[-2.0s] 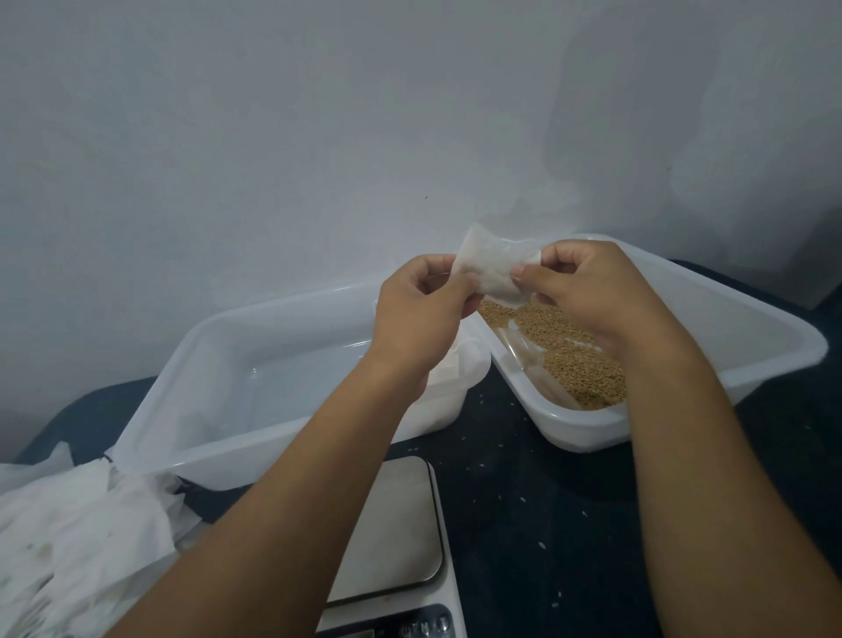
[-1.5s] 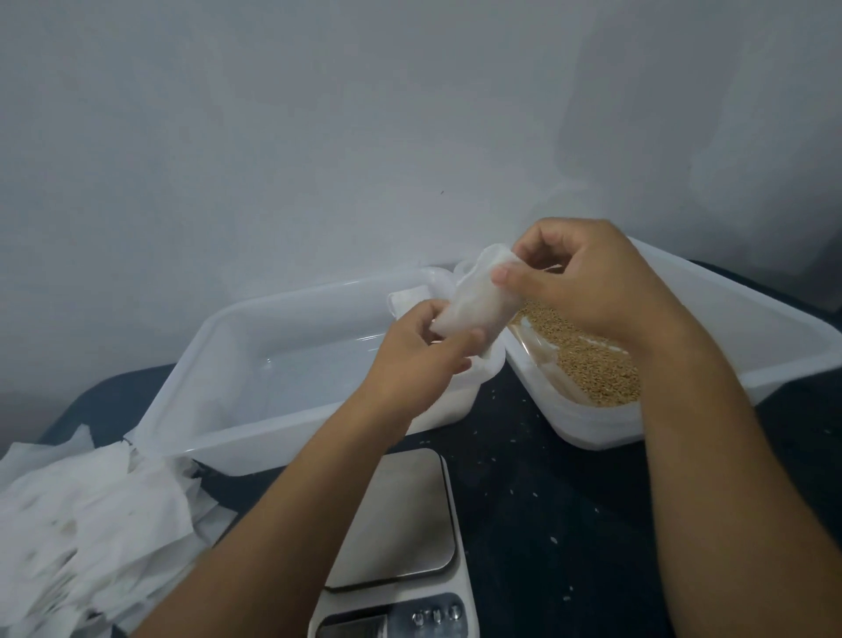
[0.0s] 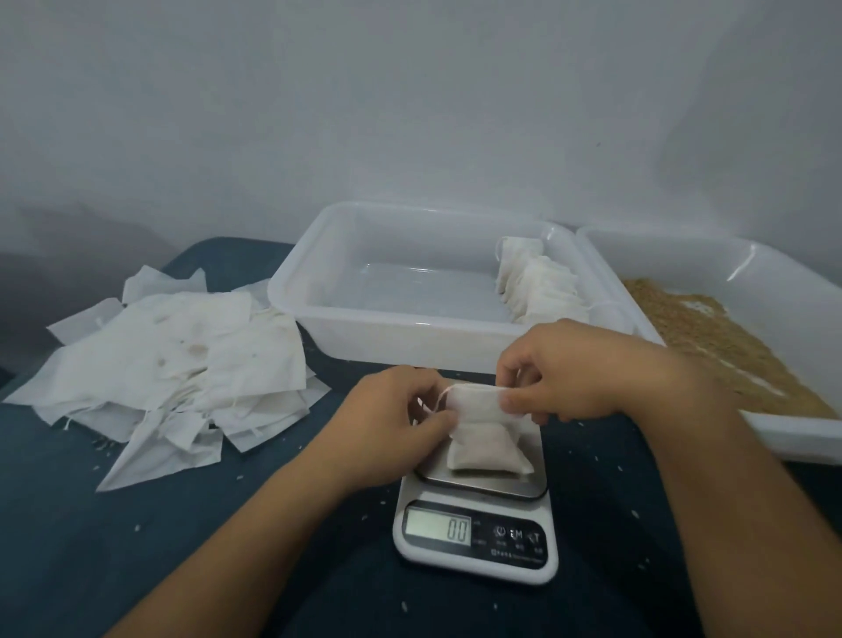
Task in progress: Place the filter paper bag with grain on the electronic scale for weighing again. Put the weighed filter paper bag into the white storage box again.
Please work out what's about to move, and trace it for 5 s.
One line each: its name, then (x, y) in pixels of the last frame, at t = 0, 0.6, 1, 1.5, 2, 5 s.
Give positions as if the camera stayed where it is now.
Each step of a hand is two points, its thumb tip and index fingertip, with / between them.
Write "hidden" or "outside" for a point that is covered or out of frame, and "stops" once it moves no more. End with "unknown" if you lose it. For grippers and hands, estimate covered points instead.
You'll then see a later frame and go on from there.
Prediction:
white filter paper bag: (484, 430) (484, 428) (484, 428) (481, 428) (461, 401) (475, 253)
left hand: (452, 411)/(448, 418) (382, 329)/(383, 346) (404, 350)/(404, 364) (420, 361)/(421, 372) (485, 418)/(479, 372) unknown
right hand: (498, 399)/(506, 404) (578, 286)/(577, 292) (528, 370)/(532, 368) (486, 385)/(491, 390) (491, 377)/(494, 369) (206, 377)/(222, 370)

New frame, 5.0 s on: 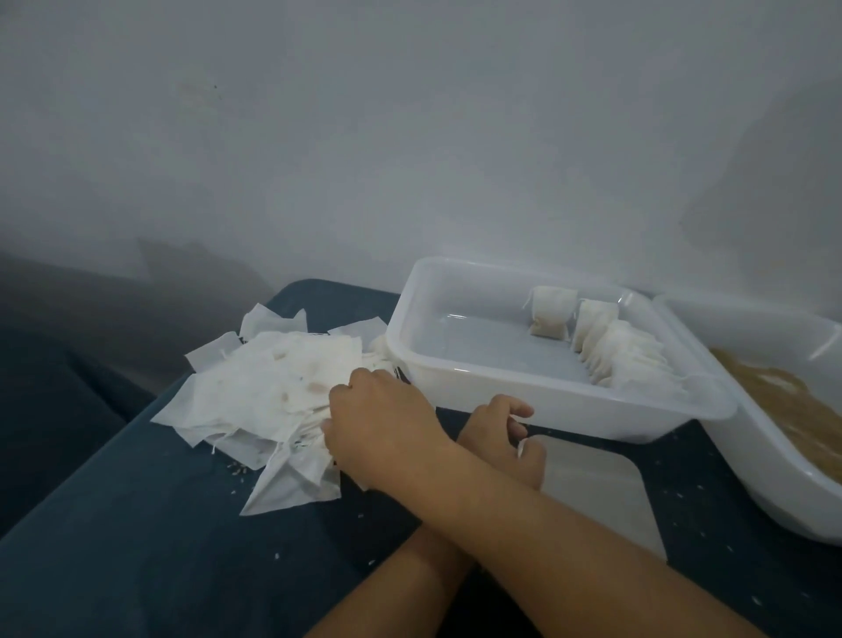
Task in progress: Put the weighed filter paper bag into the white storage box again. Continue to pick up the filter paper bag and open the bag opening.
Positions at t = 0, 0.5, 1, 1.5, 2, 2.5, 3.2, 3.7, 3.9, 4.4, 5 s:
white filter paper bag: hidden hidden (492, 394) (574, 477) (564, 450) (561, 449) (566, 446) (582, 455) (579, 443) (573, 437) (584, 461)
right hand: (337, 417)/(346, 410) (348, 394)/(373, 402) (533, 370)/(520, 365) (607, 436)/(602, 415) (602, 427)/(592, 409) (594, 429)/(589, 414) (603, 426)/(598, 414) (622, 419)/(626, 426) (616, 421)/(616, 419) (602, 433)/(607, 435) (596, 470)/(597, 474)

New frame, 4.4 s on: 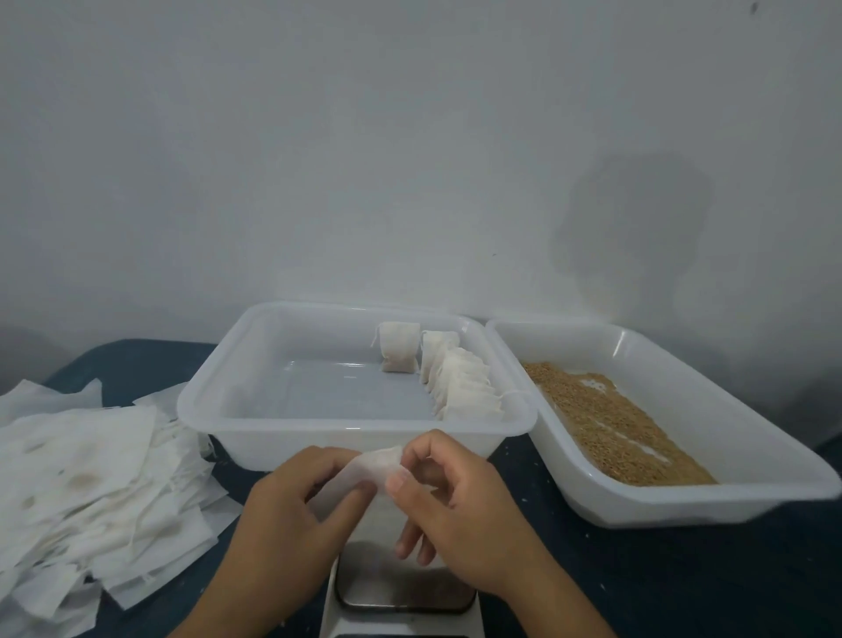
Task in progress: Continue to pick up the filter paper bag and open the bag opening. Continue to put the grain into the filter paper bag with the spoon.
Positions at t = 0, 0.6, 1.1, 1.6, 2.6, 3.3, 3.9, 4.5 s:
white filter paper bag: (366, 484) (365, 511) (375, 520) (425, 491) (414, 487) (409, 485) (414, 489) (403, 476)
clear plastic scoop: hidden hidden hidden hidden (594, 410) (635, 459) (547, 393) (549, 342)
left hand: (370, 487)/(377, 465) (371, 523)/(393, 465) (393, 574)/(425, 531) (458, 518)/(448, 495) (446, 505)/(427, 483) (448, 507)/(423, 485) (445, 505)/(439, 482) (440, 497)/(423, 490)
right hand: (390, 473)/(395, 475) (370, 520)/(377, 523) (368, 542)/(385, 563) (507, 401)/(493, 417) (629, 403)/(663, 430) (665, 441)/(685, 444) (553, 391)/(560, 409) (567, 361)/(577, 393)

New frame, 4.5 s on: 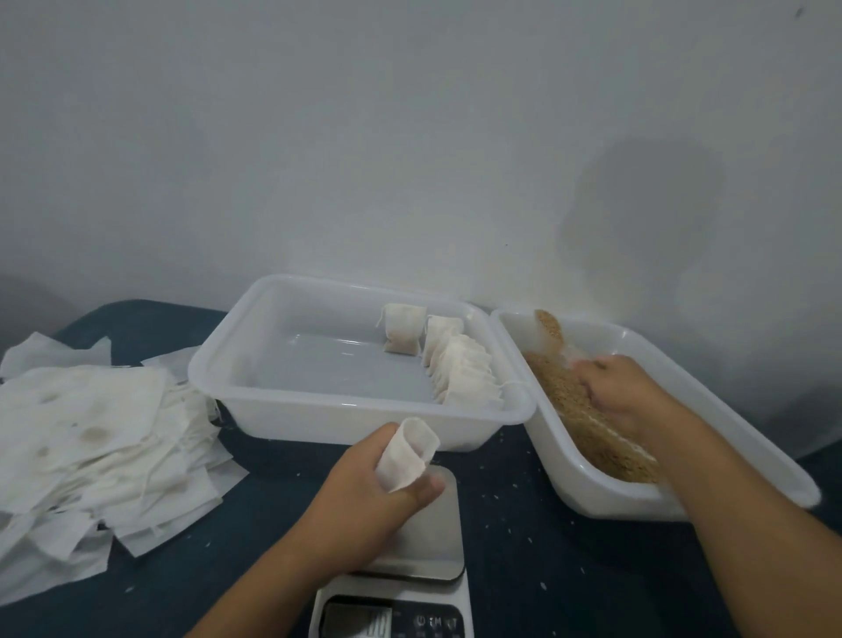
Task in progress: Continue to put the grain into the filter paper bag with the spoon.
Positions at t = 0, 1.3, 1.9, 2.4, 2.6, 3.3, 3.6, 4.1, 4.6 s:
white filter paper bag: (407, 455) (406, 469) (408, 467) (401, 461) (401, 458) (366, 465) (361, 485) (369, 497) (416, 413)
clear plastic scoop: (554, 337) (475, 472) (460, 463) (455, 445) (464, 444) (461, 369) (400, 296) (355, 327) (416, 245)
left hand: (441, 478)/(425, 470) (425, 486)/(414, 459) (433, 490)/(422, 452) (433, 482)/(423, 454) (431, 477)/(418, 457) (407, 445)/(421, 432) (401, 453)/(431, 462) (407, 455)/(442, 472) (423, 452)/(439, 424)
right hand: (569, 357)/(575, 389) (558, 468)/(537, 455) (537, 455)/(522, 437) (542, 436)/(527, 423) (551, 438)/(535, 421) (517, 463)/(516, 457) (414, 435)/(405, 405) (406, 462)/(414, 429) (432, 394)/(476, 406)

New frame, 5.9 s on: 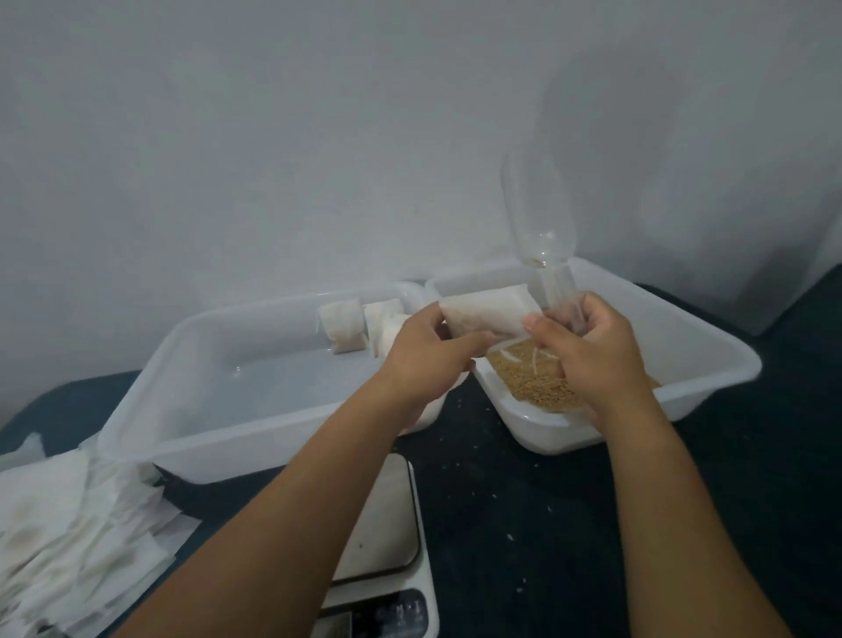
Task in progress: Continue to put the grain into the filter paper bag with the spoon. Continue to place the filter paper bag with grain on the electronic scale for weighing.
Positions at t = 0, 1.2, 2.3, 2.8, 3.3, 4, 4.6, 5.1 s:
white filter paper bag: (489, 314) (499, 315) (483, 342) (427, 386) (360, 421) (348, 472) (355, 486) (354, 488)
clear plastic scoop: (539, 213) (532, 233) (501, 202) (411, 217) (363, 258) (299, 337) (304, 358) (379, 304)
left hand: (489, 334)/(482, 317) (491, 333)/(490, 314) (493, 369)/(483, 346) (459, 436)/(448, 397) (368, 458)/(357, 409) (319, 454)/(320, 467) (314, 466)/(314, 452) (266, 447)/(272, 451)
right hand: (527, 314)/(543, 321) (529, 328)/(545, 331) (516, 312)/(546, 322) (446, 341)/(492, 351) (375, 398)/(406, 396) (354, 446)/(399, 435) (363, 440)/(400, 433) (414, 376)/(434, 377)

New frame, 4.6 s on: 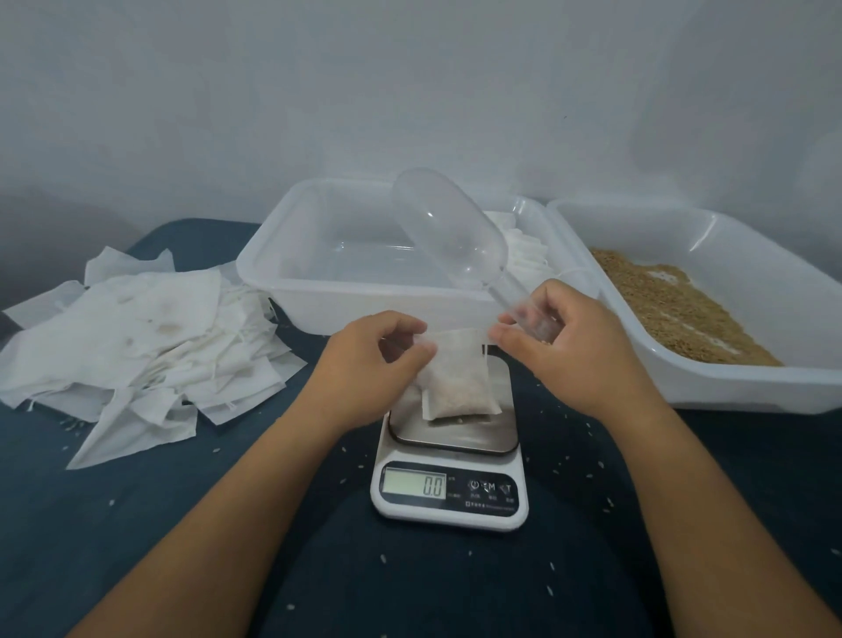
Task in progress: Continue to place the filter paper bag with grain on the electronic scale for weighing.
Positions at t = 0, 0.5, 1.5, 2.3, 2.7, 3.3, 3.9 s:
white filter paper bag: (457, 374) (455, 374) (456, 376) (451, 348) (456, 324) hidden hidden
clear plastic scoop: (451, 230) (542, 192) (666, 261) hidden hidden hidden hidden
left hand: (428, 341)/(429, 329) (382, 313)/(386, 318) (415, 336)/(416, 343) (429, 317)/(426, 329) (410, 299)/(410, 314) unknown
right hand: (489, 328)/(529, 331) (555, 281)/(577, 286) (669, 300)/(690, 311) (578, 244)/(581, 210) (453, 298)/(455, 297) unknown

